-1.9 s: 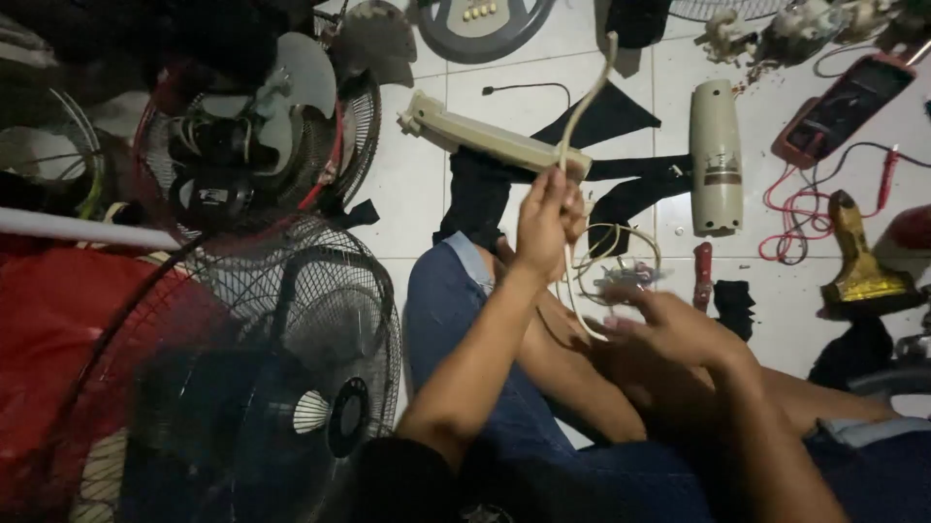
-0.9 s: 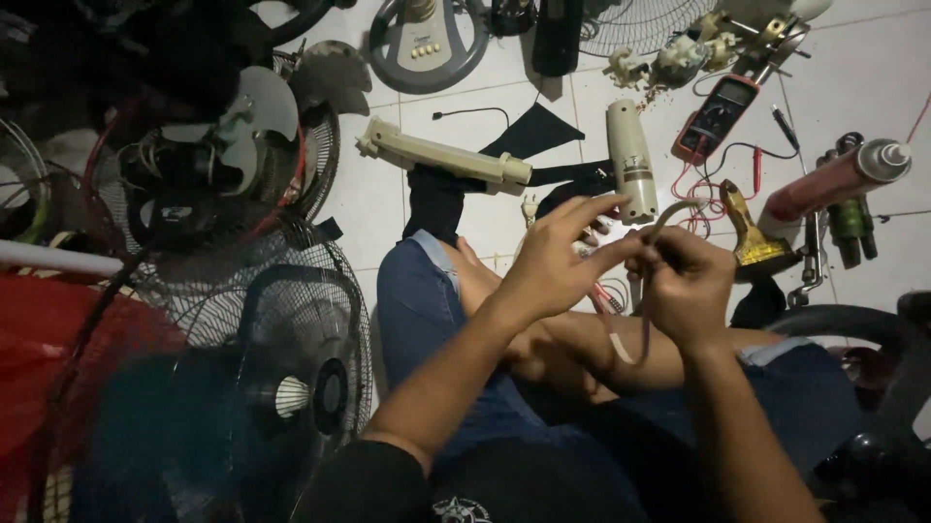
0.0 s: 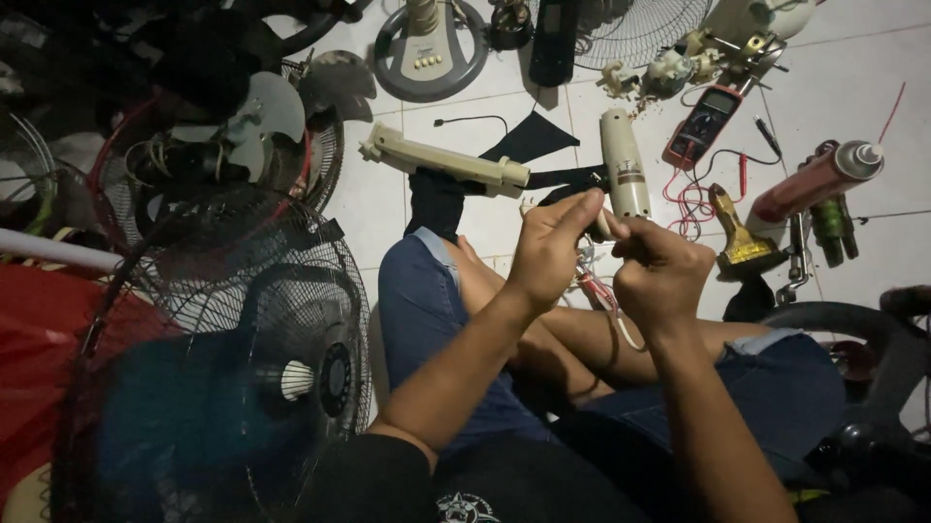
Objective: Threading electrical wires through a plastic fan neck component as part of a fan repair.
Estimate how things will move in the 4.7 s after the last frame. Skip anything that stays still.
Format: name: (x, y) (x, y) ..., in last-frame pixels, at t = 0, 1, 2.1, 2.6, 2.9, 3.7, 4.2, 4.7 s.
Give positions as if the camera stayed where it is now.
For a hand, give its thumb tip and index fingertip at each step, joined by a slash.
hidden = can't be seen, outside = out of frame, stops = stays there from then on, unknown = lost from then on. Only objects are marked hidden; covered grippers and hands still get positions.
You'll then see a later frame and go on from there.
white electrical cable: (611, 247) (623, 263) (606, 246) (614, 247) (620, 246) (605, 247) stops
left hand: (602, 190)/(620, 236) (615, 216)/(628, 209) (600, 205)/(609, 199) (613, 208)/(644, 228) (629, 220)/(656, 243) (609, 199)/(640, 222) (595, 214)/(633, 236) (615, 221)/(627, 215)
right hand: (640, 236)/(613, 228) (644, 269)/(627, 228) (607, 246)/(587, 257) (608, 244)/(605, 290) (616, 246)/(613, 286) (618, 248)/(600, 283) (616, 251)/(599, 277) (616, 251)/(596, 269)

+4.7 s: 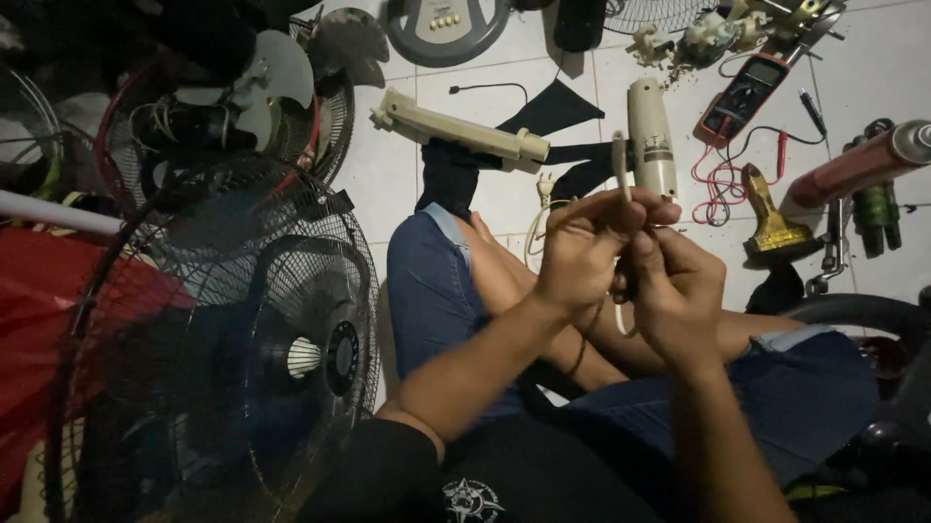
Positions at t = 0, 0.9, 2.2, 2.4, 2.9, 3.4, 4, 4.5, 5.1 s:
white electrical cable: (626, 232) (614, 193) (535, 137) (531, 130) (533, 102) (521, 107) (512, 168) (536, 182) (522, 186)
left hand: (644, 204)/(658, 199) (626, 152)/(641, 142) outside outside outside (441, 9)/(454, 15) (475, 124)/(468, 130) (527, 177)/(547, 189) (521, 189)/(537, 185)
right hand: (642, 237)/(619, 256) (623, 232)/(604, 265) (595, 262)/(584, 264) (590, 263)/(578, 265) (590, 262)/(576, 267) (588, 258)/(575, 243) (586, 254)/(572, 243) (577, 256)/(565, 249) (564, 258)/(556, 260)

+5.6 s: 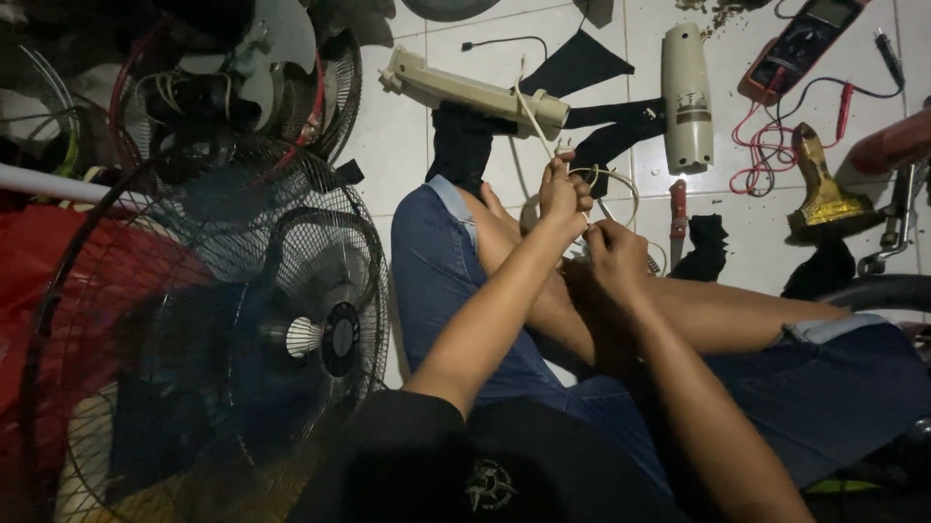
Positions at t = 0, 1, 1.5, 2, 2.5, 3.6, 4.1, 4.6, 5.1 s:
white electrical cable: (550, 151) (550, 152) (571, 153) (565, 149) (545, 151) (546, 149) (553, 157) (567, 154) (565, 151)
left hand: (549, 158)/(568, 156) (550, 156)/(569, 153) (570, 154)/(588, 156) (566, 157)/(586, 157) (545, 156)/(565, 151) (545, 151)/(563, 145) (554, 163)/(568, 157) (566, 164)/(583, 162) (565, 158)/(582, 154)

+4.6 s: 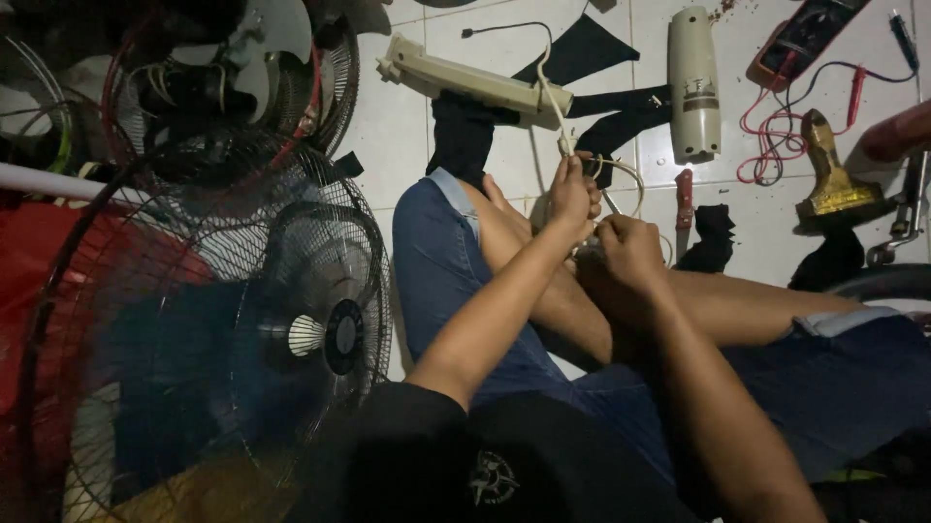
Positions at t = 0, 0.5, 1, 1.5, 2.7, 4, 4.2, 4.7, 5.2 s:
white electrical cable: (569, 148) (567, 145) (567, 133) (556, 133) (564, 139) (564, 145) (560, 143) (556, 144) (551, 147)
left hand: (568, 158)/(586, 156) (567, 153)/(584, 148) (557, 127)/(587, 119) (557, 129)/(571, 146) (565, 141)/(570, 163) (562, 146)/(572, 168) (559, 144)/(570, 164) (557, 148)/(569, 168) (552, 148)/(565, 168)
right hand: (603, 228)/(595, 228) (597, 230)/(589, 229) (616, 207)/(601, 212) (604, 210)/(594, 212) (607, 215)/(599, 216) (599, 219)/(595, 222) (599, 219)/(594, 220) (601, 217)/(598, 218) (606, 217)/(599, 220)

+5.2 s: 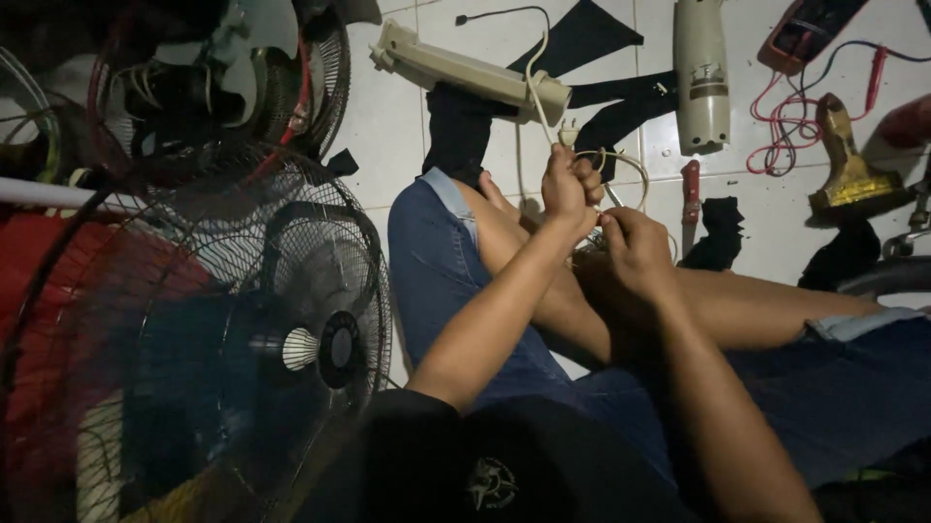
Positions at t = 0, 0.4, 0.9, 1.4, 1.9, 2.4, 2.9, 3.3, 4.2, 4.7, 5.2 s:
white electrical cable: (550, 142) (557, 145) (556, 144) (555, 151) (556, 152) (555, 154) (562, 155) (565, 151) (561, 152) (567, 151) (555, 150)

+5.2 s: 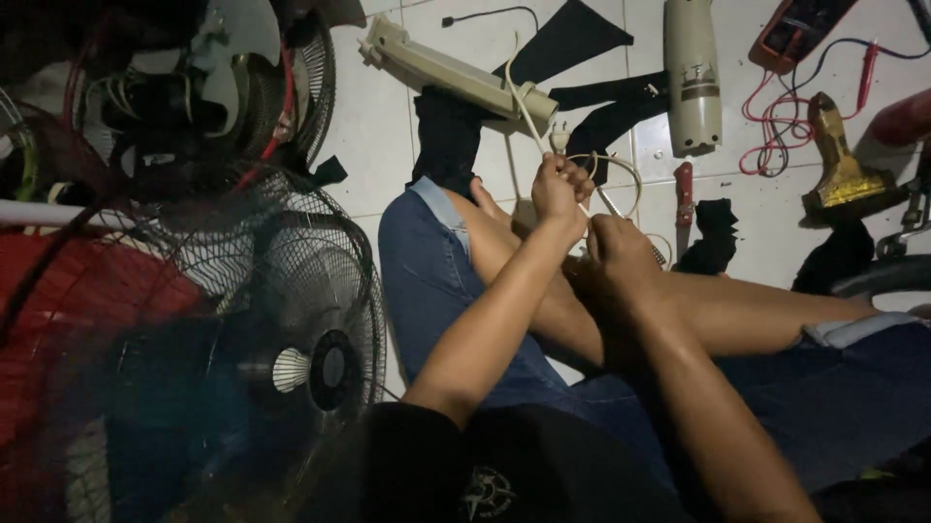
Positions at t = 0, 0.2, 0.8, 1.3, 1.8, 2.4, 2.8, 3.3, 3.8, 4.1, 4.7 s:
white electrical cable: (541, 148) (551, 141) (548, 140) (553, 135) (562, 139) (562, 140) (556, 105) (529, 90) (519, 85) (518, 107) (512, 117)
left hand: (544, 153)/(556, 165) (548, 147)/(568, 152) (544, 141)/(562, 155) (552, 141)/(567, 160) (565, 146)/(574, 167) (557, 116)/(587, 120) (528, 13)/(560, 13) (501, 13)/outside (487, 11)/outside (464, 5)/outside outside
right hand: (586, 227)/(585, 225) (601, 218)/(594, 223) (601, 219)/(591, 223) (600, 220)/(592, 230) (599, 232)/(592, 227) (590, 238)/(589, 244) (593, 244)/(587, 256) (594, 235)/(587, 257) (593, 233)/(587, 257) (593, 237)/(588, 259) (577, 244)/(574, 243)

